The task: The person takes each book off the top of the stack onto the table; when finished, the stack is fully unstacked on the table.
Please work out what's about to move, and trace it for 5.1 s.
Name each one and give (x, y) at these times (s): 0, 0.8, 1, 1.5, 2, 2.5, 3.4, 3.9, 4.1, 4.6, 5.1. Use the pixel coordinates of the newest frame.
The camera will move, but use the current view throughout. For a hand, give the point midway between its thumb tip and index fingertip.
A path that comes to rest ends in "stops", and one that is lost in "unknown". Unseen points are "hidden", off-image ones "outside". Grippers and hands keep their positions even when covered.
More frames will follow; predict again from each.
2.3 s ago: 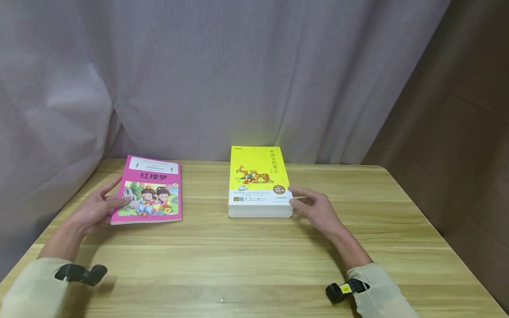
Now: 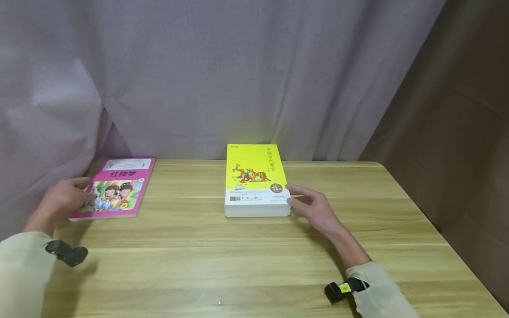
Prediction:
yellow book with a tiger: (255, 173) (255, 173) (255, 173) (255, 173) (255, 173) (255, 173) (248, 176) (243, 179) (241, 181) (239, 184) (234, 184)
left hand: (100, 185) (175, 173) (188, 174) (219, 175) (239, 175) (245, 175) (237, 178) (228, 179) (226, 181) (225, 181) (219, 180)

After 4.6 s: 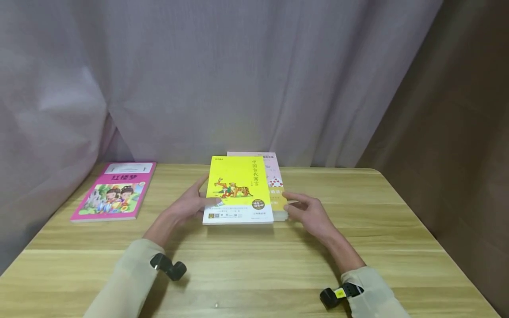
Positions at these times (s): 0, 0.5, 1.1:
yellow book with a tiger: (238, 188) (232, 189) (215, 175)
left hand: (224, 185) (218, 184) (199, 171)

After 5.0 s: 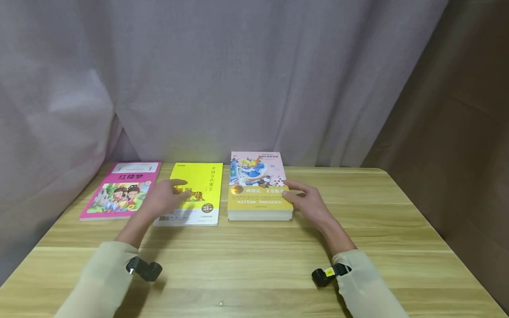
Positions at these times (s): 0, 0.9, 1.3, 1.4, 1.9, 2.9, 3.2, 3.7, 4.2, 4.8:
pale pink Alice book with yellow band: (258, 180) (258, 180) (259, 182) (259, 182) (261, 184) (269, 182) (274, 180) (294, 168) (313, 170) (318, 176)
left hand: (198, 187) (225, 184) (235, 183) (237, 183) stops
right hand: (291, 186) (291, 187) (293, 188) (293, 187) (294, 188) (302, 183) (307, 180) (328, 171) (348, 172) (352, 177)

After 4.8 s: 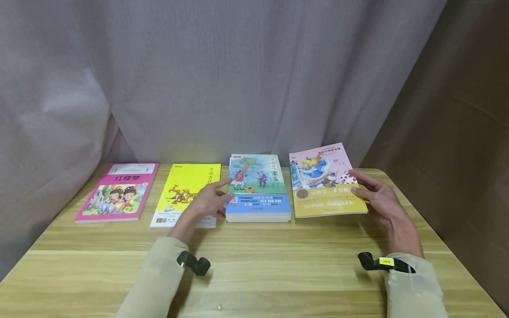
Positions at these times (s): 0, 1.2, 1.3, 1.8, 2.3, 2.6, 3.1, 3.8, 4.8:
pale pink Alice book with yellow band: (325, 179) (313, 191) (313, 191) (313, 194) (310, 189) stops
green illustrated book with blue band: (257, 183) (257, 183) (257, 183) (257, 183) (257, 183) (257, 183) (256, 183) (266, 189) (273, 189)
right hand: (355, 178) (345, 191) (344, 191) (347, 190) (323, 179) (306, 183) (289, 193) (299, 199) (304, 189)

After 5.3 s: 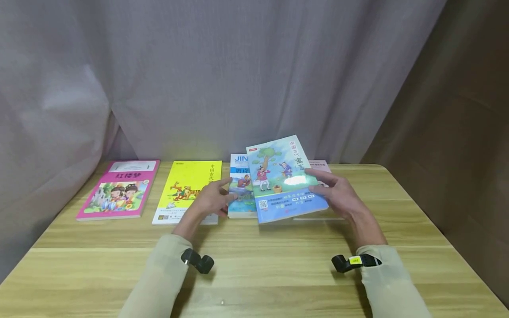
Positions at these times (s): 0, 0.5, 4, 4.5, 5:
green illustrated book with blue band: (284, 178) (306, 169) hidden (366, 190) (364, 189)
right hand: (316, 178) (337, 170) unknown

